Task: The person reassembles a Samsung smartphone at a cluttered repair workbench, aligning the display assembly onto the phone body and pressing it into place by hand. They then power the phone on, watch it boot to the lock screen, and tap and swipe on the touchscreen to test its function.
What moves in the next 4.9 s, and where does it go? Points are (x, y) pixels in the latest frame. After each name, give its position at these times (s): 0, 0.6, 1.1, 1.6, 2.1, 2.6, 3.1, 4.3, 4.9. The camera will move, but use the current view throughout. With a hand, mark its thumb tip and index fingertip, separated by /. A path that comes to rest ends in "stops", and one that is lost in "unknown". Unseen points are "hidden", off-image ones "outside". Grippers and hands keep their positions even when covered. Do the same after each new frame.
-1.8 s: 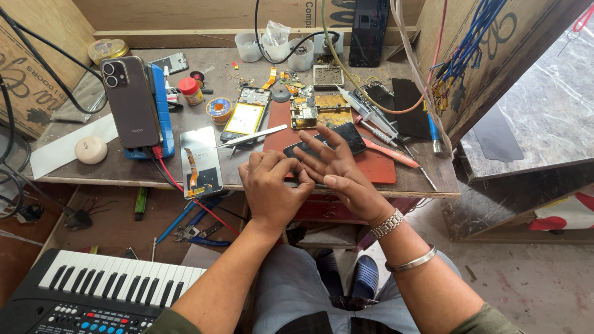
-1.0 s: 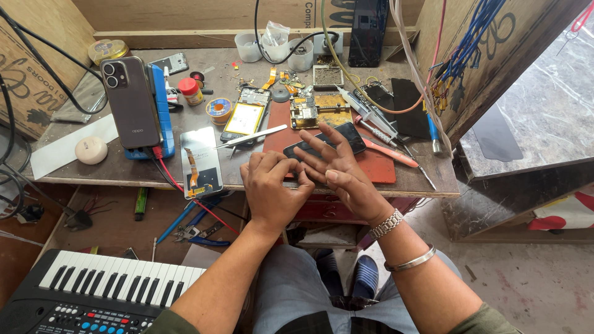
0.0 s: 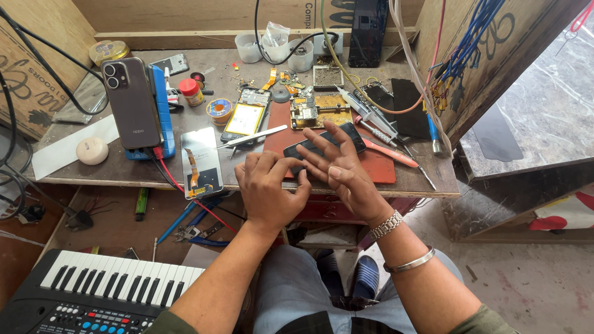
left hand: (302, 173)/(298, 167) (304, 172)/(299, 170) (302, 173)/(299, 172) (302, 174)/(299, 172) (300, 171)/(297, 170) (323, 191)/(310, 193) (302, 169)/(299, 171) (302, 174)/(299, 178) (302, 175)/(300, 176)
right hand: (333, 169)/(325, 122) (328, 179)/(317, 134) (332, 174)/(322, 126) (331, 174)/(324, 124) (333, 171)/(327, 123) (335, 166)/(330, 121) (332, 168)/(328, 121) (323, 187)/(314, 137) (327, 181)/(320, 128)

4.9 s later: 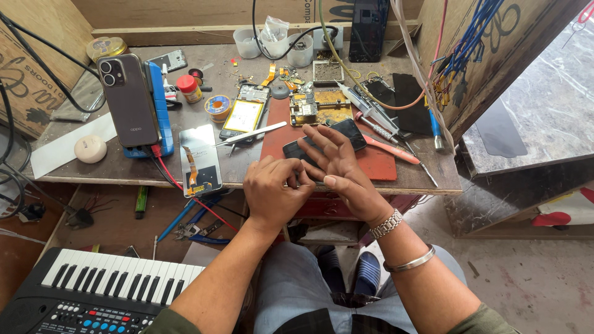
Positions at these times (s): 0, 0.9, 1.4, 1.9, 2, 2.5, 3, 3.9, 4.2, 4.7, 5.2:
right hand: (328, 179)/(320, 125) (325, 176)/(318, 124) (328, 174)/(322, 123) (334, 167)/(329, 118) (331, 169)/(327, 118) (326, 173)/(322, 120) (327, 172)/(324, 122) (332, 168)/(329, 117) (330, 171)/(330, 117) (329, 173)/(325, 121) (335, 168)/(331, 118)

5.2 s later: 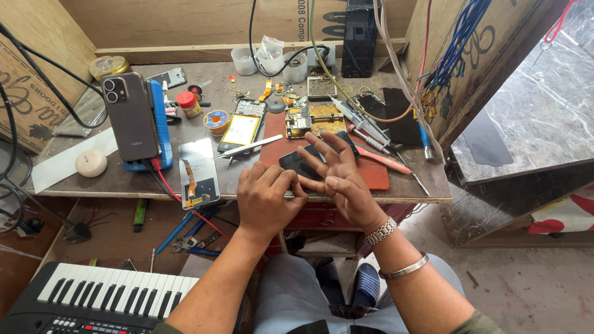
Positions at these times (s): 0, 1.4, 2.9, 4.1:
right hand: (329, 178)/(324, 131) (328, 179)/(325, 131) (310, 183)/(298, 168) (304, 199)/(289, 178)

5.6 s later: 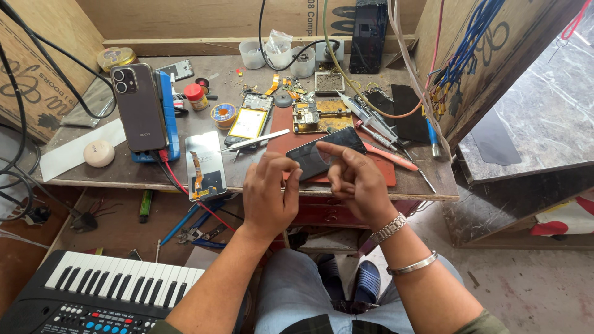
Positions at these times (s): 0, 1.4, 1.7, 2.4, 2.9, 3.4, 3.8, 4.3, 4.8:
right hand: (349, 150)/(321, 146) (325, 181)/(316, 139) (326, 181)/(319, 137) (324, 186)/(318, 137) (328, 180)/(325, 132) (328, 181)/(327, 131) (320, 188)/(317, 136) (324, 183)/(324, 131) (327, 180)/(328, 130)

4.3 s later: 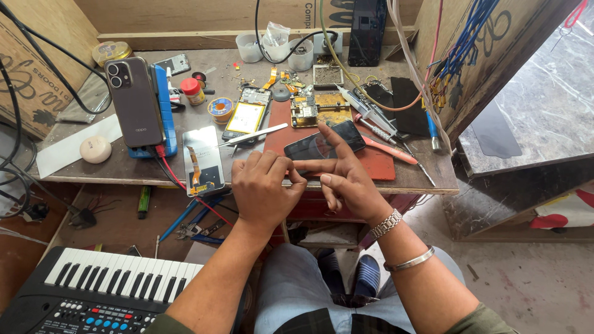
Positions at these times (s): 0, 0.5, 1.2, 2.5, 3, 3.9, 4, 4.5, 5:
left hand: (291, 169)/(287, 170) (293, 172)/(290, 173) (289, 178)/(286, 176) (291, 165)/(287, 164) (292, 163)/(288, 164) (295, 163)/(291, 164) (294, 164)/(290, 165) (292, 173)/(289, 173) (301, 176)/(297, 175)
right hand: (323, 177)/(323, 125) (325, 174)/(326, 123) (323, 171)/(330, 121) (313, 185)/(317, 128) (318, 187)/(319, 129) (325, 182)/(327, 122) (323, 185)/(326, 124) (321, 183)/(324, 124) (321, 174)/(333, 119)

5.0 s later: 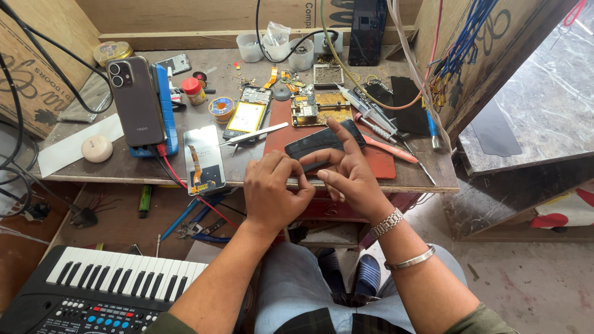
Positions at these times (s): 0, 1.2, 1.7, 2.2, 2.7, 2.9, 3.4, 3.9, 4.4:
black Samsung smartphone: (325, 143) (325, 143) (325, 143) (325, 143) (331, 144) (332, 143) (318, 131) (302, 131) (314, 127)
left hand: (301, 175)/(297, 174) (314, 183)/(302, 186) (312, 184)/(296, 189) (311, 176)/(304, 166) (329, 166)/(322, 136) (333, 169)/(325, 130) (331, 156)/(306, 124) (307, 145)/(300, 127) (303, 150)/(291, 107)
right hand: (321, 173)/(333, 119) (324, 168)/(323, 145) (323, 169)/(323, 144) (329, 164)/(322, 165) (367, 137)/(375, 125) (376, 135)/(385, 120) (378, 133)/(377, 129) (348, 142)/(350, 145) (330, 136)/(343, 114)

